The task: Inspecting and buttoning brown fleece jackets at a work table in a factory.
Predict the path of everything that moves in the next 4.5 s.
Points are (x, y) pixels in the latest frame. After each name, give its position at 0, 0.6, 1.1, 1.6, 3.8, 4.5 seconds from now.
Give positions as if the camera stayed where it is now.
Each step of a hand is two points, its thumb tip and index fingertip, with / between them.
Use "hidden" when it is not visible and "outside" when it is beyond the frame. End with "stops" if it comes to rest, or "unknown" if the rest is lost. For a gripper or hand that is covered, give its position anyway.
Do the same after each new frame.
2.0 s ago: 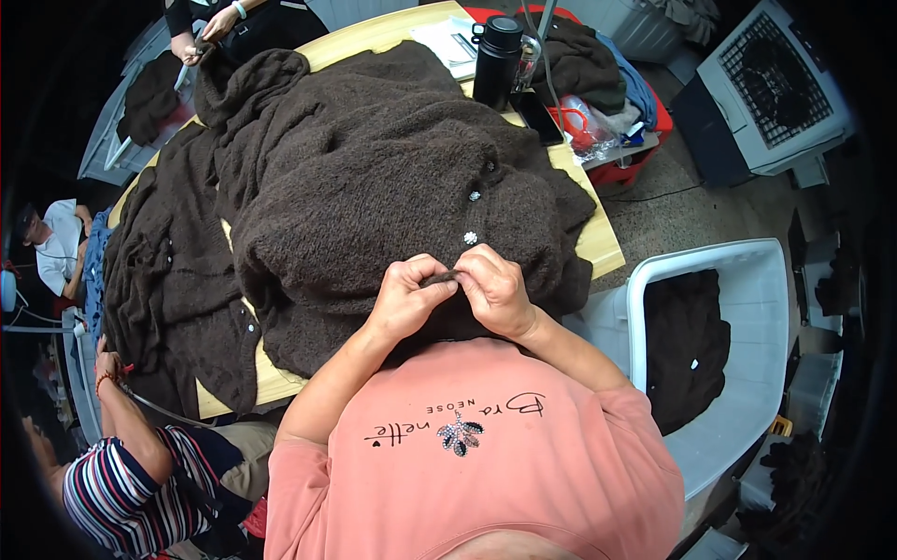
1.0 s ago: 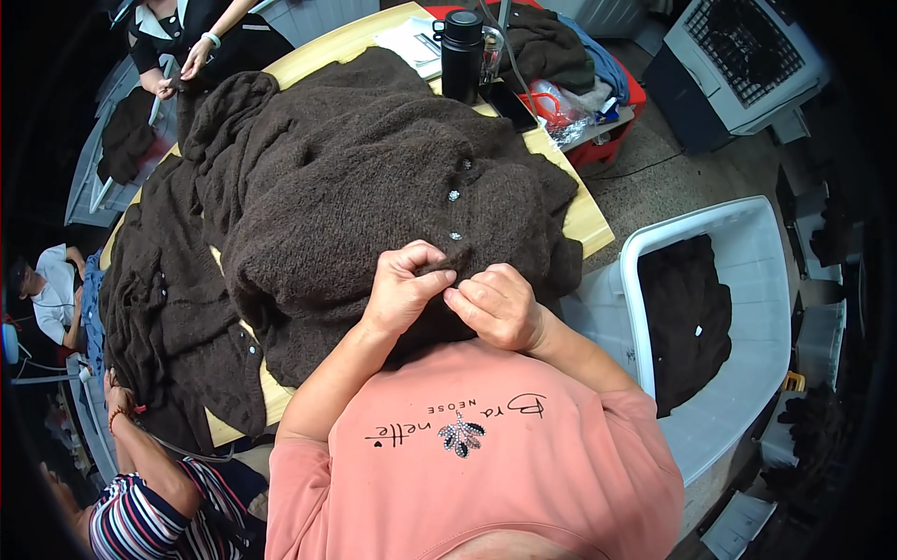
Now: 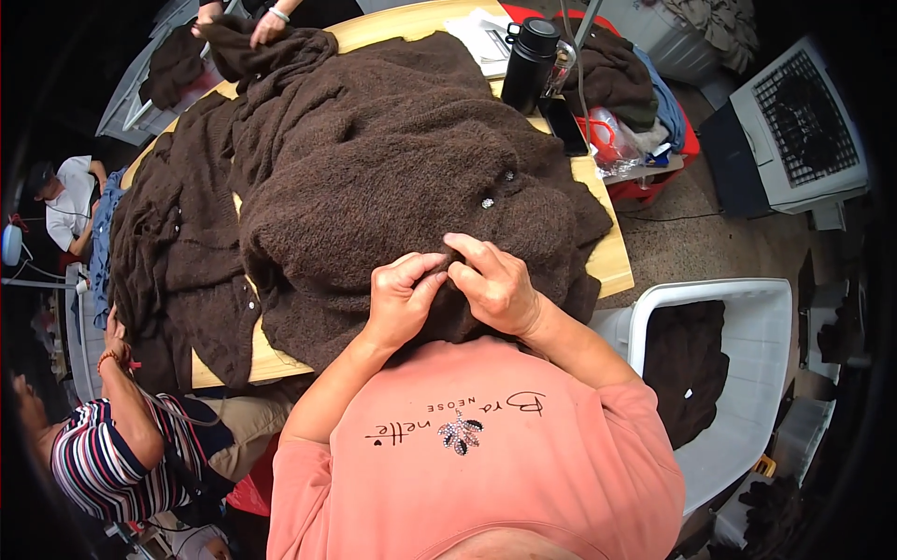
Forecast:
brown fleece jacket: (413, 217) (432, 204) (403, 233) (427, 244) (641, 401) (686, 385)
brown fleece jacket: hidden hidden hidden hidden (518, 259) (418, 250)
left hand: (443, 274)/(446, 260) (433, 268)/(438, 261) (421, 280)/(432, 270) (419, 278)/(430, 271) (585, 374)/(603, 353) (331, 282)/(316, 263)
right hand: (466, 274)/(458, 268) (464, 274)/(453, 266) (460, 277)/(448, 269) (444, 271)/(444, 269) (630, 404)/(631, 401) (454, 334)/(448, 300)

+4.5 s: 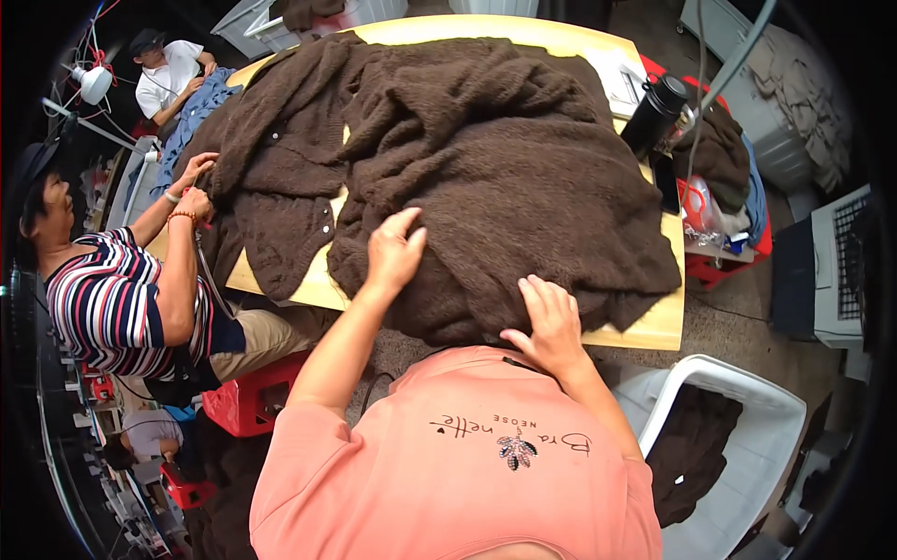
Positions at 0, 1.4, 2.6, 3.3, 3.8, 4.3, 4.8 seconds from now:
brown fleece jacket: (519, 231) (511, 229) (484, 237) (475, 229) (408, 148) (513, 221) (498, 241)
left hand: (422, 230)/(415, 208) (534, 357)/(521, 336) (385, 320)/(375, 292) (341, 247)/(327, 232) unknown
right hand: (518, 323)/(527, 288) (529, 230)/(531, 184) (527, 243)/(521, 240) (543, 187)/(562, 143) (668, 199)/(668, 170) (607, 349)/(618, 325) (575, 192)/(589, 180)

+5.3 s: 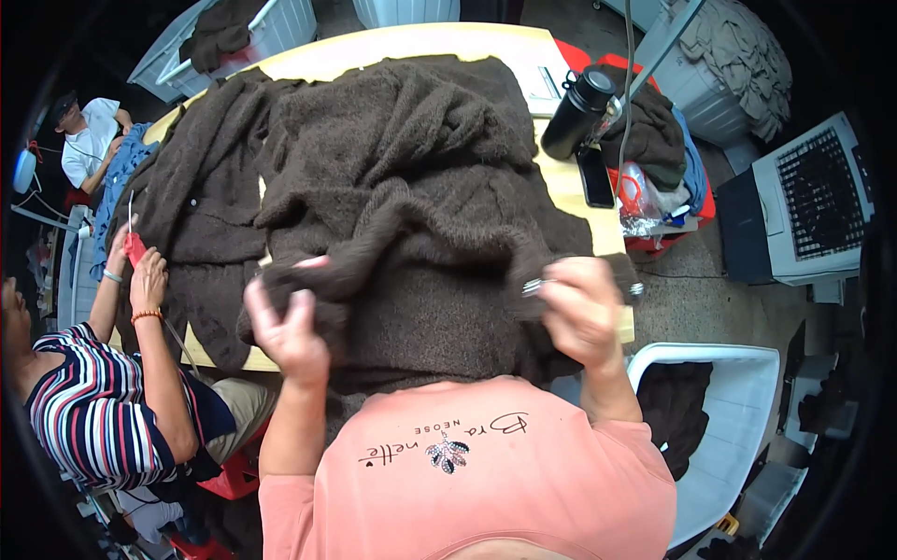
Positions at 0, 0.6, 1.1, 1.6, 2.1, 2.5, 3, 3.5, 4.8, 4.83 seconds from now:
brown fleece jacket: (435, 280) (423, 292) (430, 290) (444, 285) (429, 292) (419, 283) stops
left hand: (311, 291)/(297, 260) (411, 316)/(405, 302) (411, 309)/(410, 313) (397, 289)/(399, 284) (414, 288)/(415, 281) (409, 296)/(413, 293) (401, 300)/(401, 292) (380, 297)/(386, 286) (405, 315)/(406, 307) (407, 315)/(407, 308)
right hand: (551, 305)/(551, 292) (419, 315)/(408, 296) (435, 312)/(430, 297) (504, 291)/(505, 277) (454, 364)/(438, 357) (431, 315)/(423, 306) (426, 301)/(416, 294) (415, 296)/(405, 289) (429, 306)/(421, 302) (430, 305)/(422, 302)

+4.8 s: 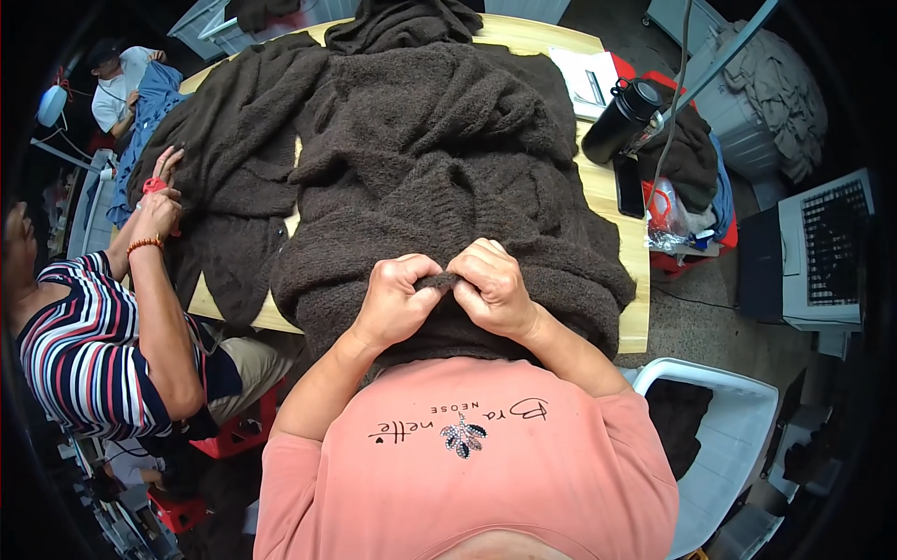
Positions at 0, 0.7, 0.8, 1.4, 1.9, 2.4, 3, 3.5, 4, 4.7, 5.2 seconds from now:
brown fleece jacket: (451, 256) (450, 258) (454, 259) (452, 256) (447, 254) (449, 252) (449, 253) (448, 256) (450, 255) (466, 291) (465, 292)
left hand: (436, 285)/(438, 278) (420, 264)/(421, 266) (415, 263)/(416, 263) (465, 274)/(466, 283) (442, 273)/(445, 261) (441, 272)/(445, 262) (431, 269)/(441, 262) (423, 270)/(427, 264) (426, 267)/(432, 263) (454, 291)/(455, 294) (458, 293)/(453, 295)
right hand: (462, 278)/(455, 273) (492, 266)/(500, 235) (515, 266)/(516, 248) (476, 298)/(473, 289) (471, 278)/(456, 268) (473, 275)/(459, 264) (469, 277)/(458, 267) (461, 275)/(450, 263) (460, 272)/(458, 269) (484, 303)/(466, 300) (459, 279)/(459, 279)

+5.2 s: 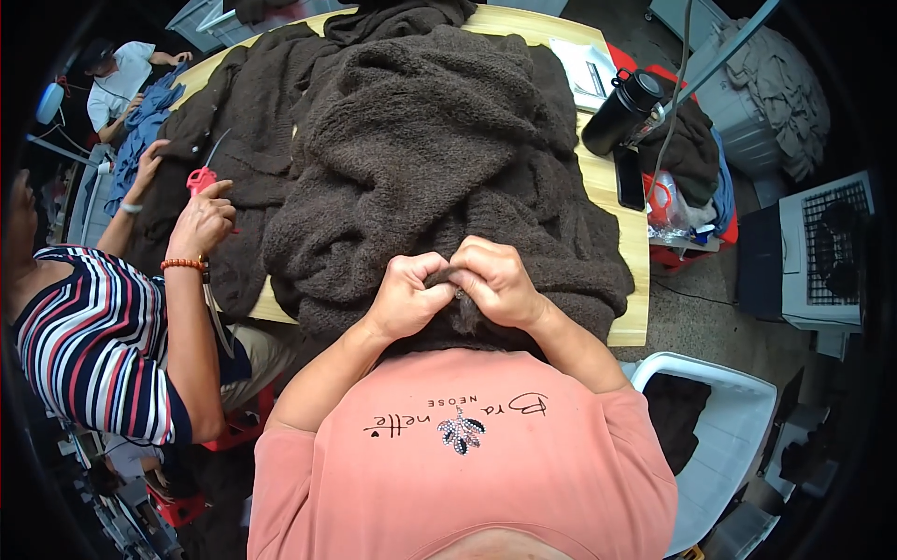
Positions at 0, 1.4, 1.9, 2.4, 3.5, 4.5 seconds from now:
left hand: (455, 283)/(450, 285) (453, 264)/(461, 267) (443, 255)/(449, 244) (437, 259)/(444, 247) (422, 270)/(431, 263) (429, 273)/(432, 261)
right hand: (457, 269)/(457, 269) (475, 277)/(470, 272) (470, 263)/(458, 253) (465, 265)/(450, 246) (465, 279)/(456, 273) (521, 249)/(515, 234)

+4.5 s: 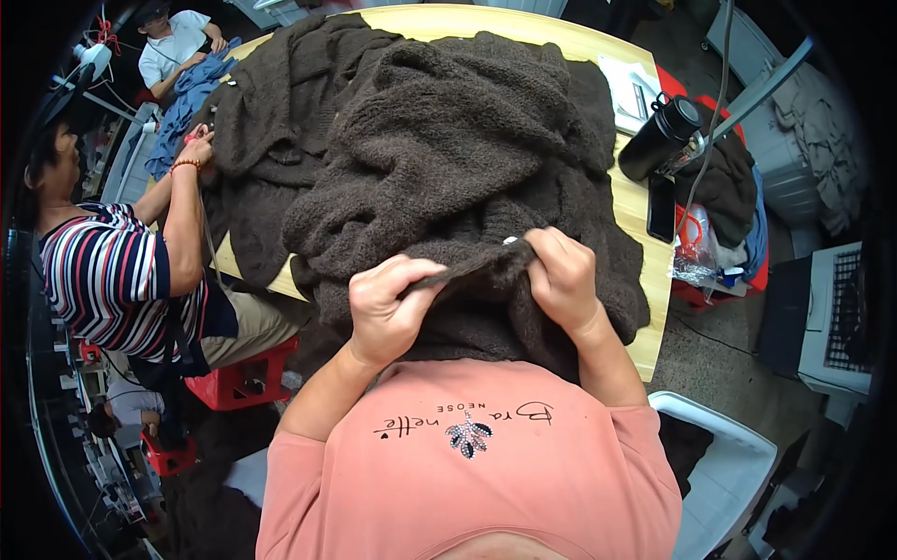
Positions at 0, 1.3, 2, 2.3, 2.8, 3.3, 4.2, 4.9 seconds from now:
left hand: (430, 272)/(433, 261) (446, 269)/(446, 266) (417, 247)/(421, 240) (430, 252)/(434, 239) (476, 265)/(481, 267) (467, 260)/(473, 265) (464, 273)/(472, 269) (453, 269)/(459, 261)
right hand: (529, 261)/(523, 245) (466, 274)/(462, 267) (524, 296)/(521, 279) (570, 269)/(565, 261) (498, 291)/(489, 277) (491, 285)/(485, 278) (486, 287)/(475, 278) (492, 279)/(476, 259)

